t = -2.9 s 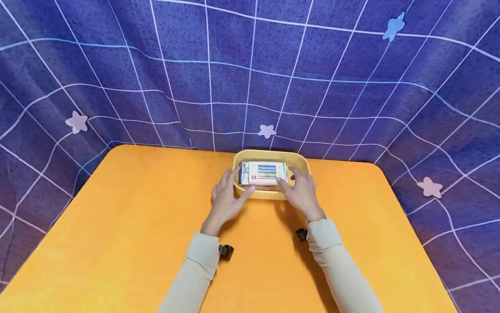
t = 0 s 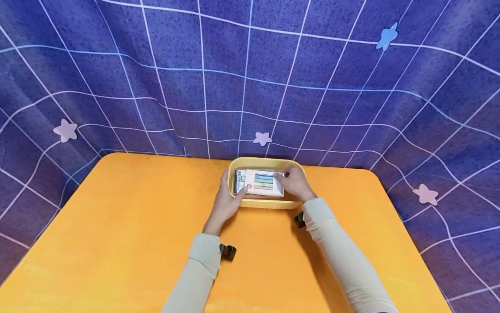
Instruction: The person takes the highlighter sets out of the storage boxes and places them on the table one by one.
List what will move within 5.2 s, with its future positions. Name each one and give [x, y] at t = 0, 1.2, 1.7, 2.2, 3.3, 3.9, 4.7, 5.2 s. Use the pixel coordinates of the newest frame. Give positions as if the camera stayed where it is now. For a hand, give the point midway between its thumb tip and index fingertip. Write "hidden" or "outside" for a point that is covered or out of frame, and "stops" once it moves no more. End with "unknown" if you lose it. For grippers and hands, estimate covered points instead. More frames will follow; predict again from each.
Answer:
white highlighter box: [265, 183] [261, 185] [264, 184] [269, 181] [274, 190] [270, 203] [262, 222] [257, 229]
right hand: [274, 178] [270, 178] [273, 178] [281, 179] [286, 197] [278, 217] [266, 241] [262, 249]

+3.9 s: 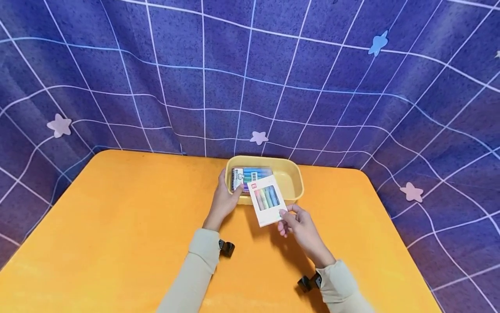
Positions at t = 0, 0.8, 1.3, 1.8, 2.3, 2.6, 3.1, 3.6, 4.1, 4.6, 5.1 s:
white highlighter box: [267, 200] [260, 217] [255, 224] [252, 227] stops
right hand: [275, 213] [264, 236] [260, 244] [255, 244] [253, 243] [254, 248] [257, 249] [262, 240] [273, 217] [273, 196] [268, 185]

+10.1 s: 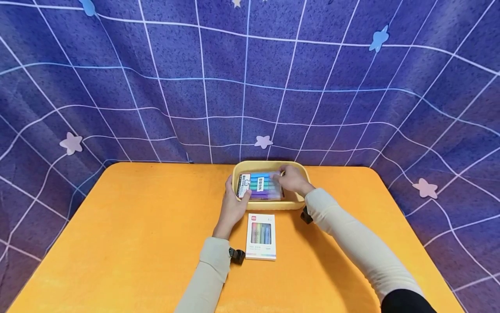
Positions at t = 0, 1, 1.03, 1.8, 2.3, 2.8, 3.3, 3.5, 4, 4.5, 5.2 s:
blue and purple highlighter pack: [260, 185] [259, 185] [259, 185] [266, 184] [270, 183] [272, 186] [275, 191] [277, 193] [279, 202] [284, 207] [289, 217]
right hand: [268, 176] [269, 175] [269, 175] [277, 177] [283, 181] [286, 186] [290, 194] [292, 197] [294, 209] [298, 218] [303, 230]

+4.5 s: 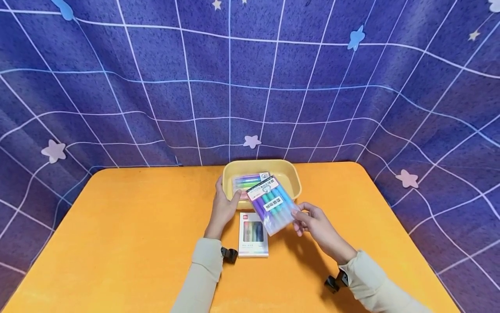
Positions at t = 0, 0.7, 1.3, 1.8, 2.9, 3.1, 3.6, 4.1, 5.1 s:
blue and purple highlighter pack: [273, 204] [278, 214] [287, 221] [291, 229] [289, 230] stops
right hand: [287, 215] [292, 225] [300, 235] [303, 242] [299, 243] [298, 244] [298, 248] [300, 250] [306, 239]

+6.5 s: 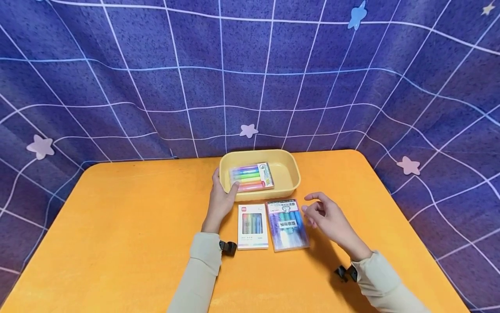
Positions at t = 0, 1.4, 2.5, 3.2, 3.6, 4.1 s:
right hand: [298, 205] [286, 175] [275, 163] [268, 164] [261, 166] [258, 167]

